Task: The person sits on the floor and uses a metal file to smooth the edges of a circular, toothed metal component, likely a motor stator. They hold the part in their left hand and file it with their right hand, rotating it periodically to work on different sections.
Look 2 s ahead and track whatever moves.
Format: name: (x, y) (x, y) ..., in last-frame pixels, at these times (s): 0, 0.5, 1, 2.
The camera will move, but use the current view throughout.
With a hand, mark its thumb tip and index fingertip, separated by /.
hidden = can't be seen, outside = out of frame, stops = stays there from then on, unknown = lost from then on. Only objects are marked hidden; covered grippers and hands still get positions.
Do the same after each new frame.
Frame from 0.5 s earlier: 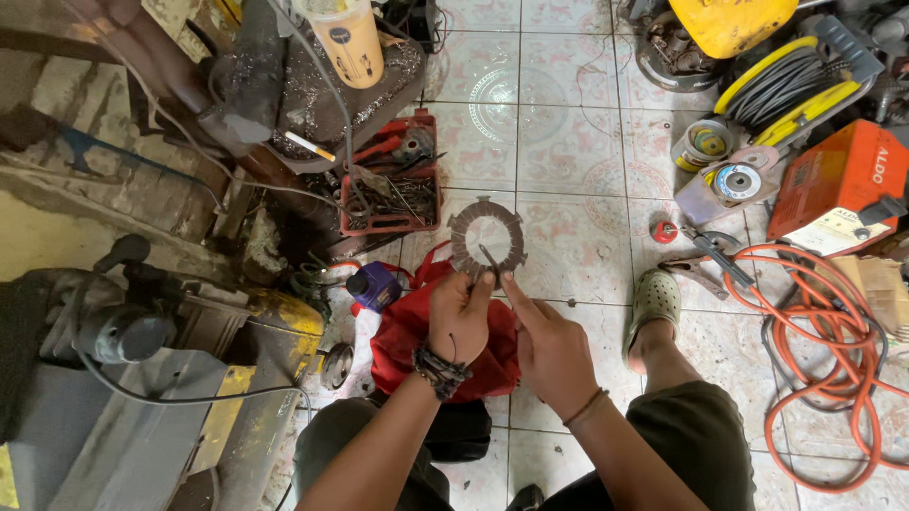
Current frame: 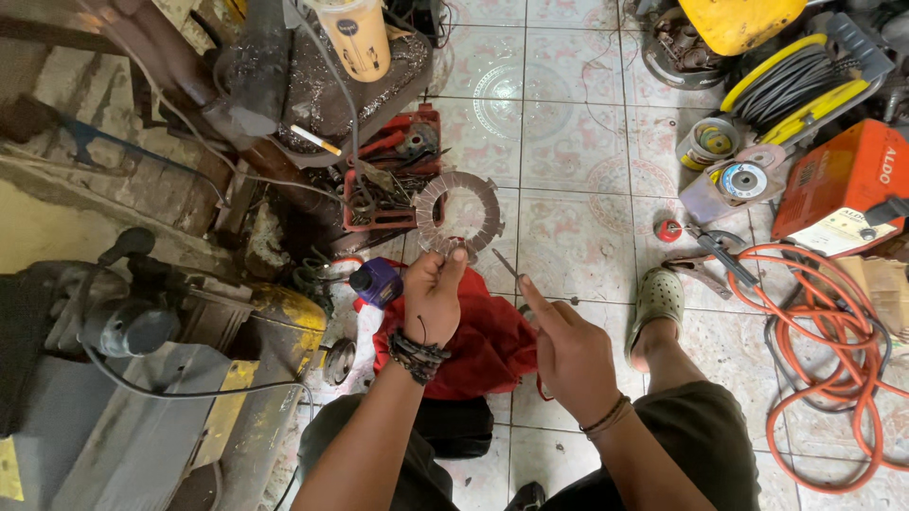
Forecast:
toothed metal ring plate: (457, 214) (464, 218) (498, 237) (464, 214)
left hand: (459, 250)/(430, 286) (459, 255)/(450, 291) (492, 278)/(496, 300) (464, 252)/(442, 286)
right hand: (549, 328)/(526, 282) (539, 324)/(508, 285) (533, 317)/(505, 270) (549, 330)/(525, 284)

